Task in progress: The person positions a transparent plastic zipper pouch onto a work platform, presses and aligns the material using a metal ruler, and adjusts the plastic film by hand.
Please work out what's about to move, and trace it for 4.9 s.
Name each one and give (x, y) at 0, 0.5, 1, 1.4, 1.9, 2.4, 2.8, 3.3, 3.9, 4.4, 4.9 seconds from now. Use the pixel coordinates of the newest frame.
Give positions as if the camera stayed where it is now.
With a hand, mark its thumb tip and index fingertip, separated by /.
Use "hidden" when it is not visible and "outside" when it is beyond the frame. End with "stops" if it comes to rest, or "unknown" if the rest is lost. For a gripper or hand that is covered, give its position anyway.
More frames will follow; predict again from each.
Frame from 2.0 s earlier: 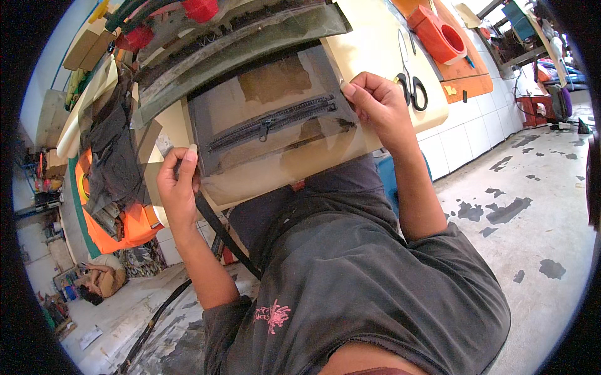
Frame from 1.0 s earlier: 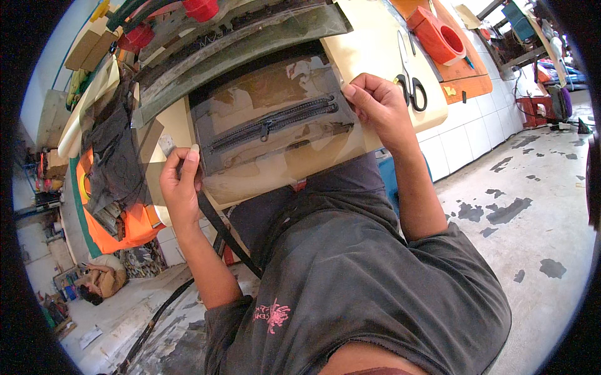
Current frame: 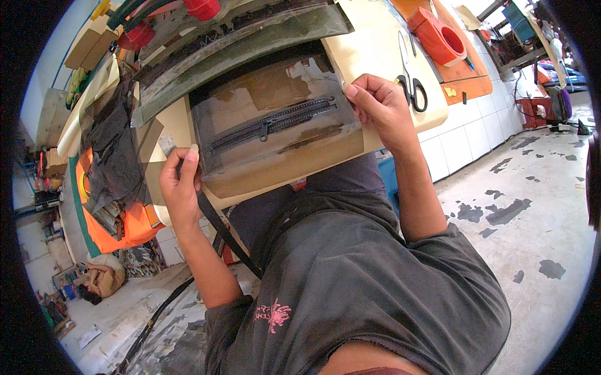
transparent plastic zipper pouch: (274, 122) (274, 122) (275, 121) (278, 120) (283, 120) (277, 121) (274, 122) (274, 121) (270, 121) (261, 115) (254, 128)
long metal ruler: (221, 229) (221, 229) (222, 228) (224, 232) (221, 233) (221, 230) (219, 232) (218, 231) (214, 229) (202, 220) (196, 228)
left hand: (191, 150)/(196, 159) (191, 151)/(196, 157) (192, 151)/(197, 159) (196, 149)/(200, 158) (199, 148)/(203, 156) (195, 149)/(199, 157) (193, 154)/(197, 164) (195, 158)/(199, 169) (190, 151)/(192, 161) (172, 140)/(177, 150) (150, 156)/(155, 160)

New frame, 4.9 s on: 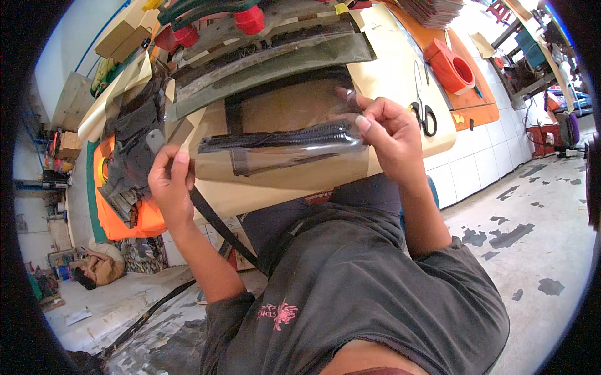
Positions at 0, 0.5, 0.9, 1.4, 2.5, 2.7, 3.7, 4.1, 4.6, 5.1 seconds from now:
transparent plastic zipper pouch: (280, 140) (182, 195) (124, 172) (132, 158) (137, 168) stops
long metal ruler: (216, 223) (179, 244) (157, 226) (160, 220) (198, 217) (242, 204) (220, 192) (222, 242) (211, 244) (156, 201)
left hand: (182, 150)/(186, 155) (88, 206)/(99, 186) (64, 192)/(67, 179) (83, 173)/(87, 166) (166, 204)/(136, 124) (261, 201)/(253, 175) (242, 179)/(228, 176) (295, 201)/(268, 190) (293, 222)/(280, 211) (246, 212)/(249, 206)
right hand: (359, 119)/(364, 127) (286, 211)/(291, 209) (299, 229)/(302, 225) (318, 220)/(317, 217) (319, 210)/(318, 208) (335, 191)/(334, 190) (382, 98)/(380, 105) (373, 145)/(370, 146) (310, 215)/(313, 202) (318, 218)/(319, 212)

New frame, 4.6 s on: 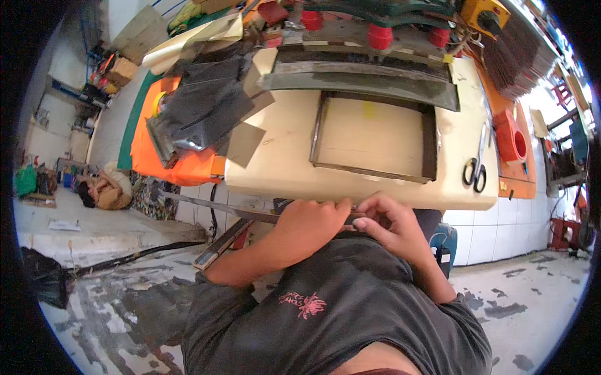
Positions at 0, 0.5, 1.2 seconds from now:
long metal ruler: (252, 215) (214, 152) (239, 122)
left hand: (339, 224)/(332, 209) (299, 199)/(304, 194) (288, 167)/(293, 163)
right hand: (360, 223)/(366, 212) (364, 228)/(367, 223) (361, 230)/(363, 227)

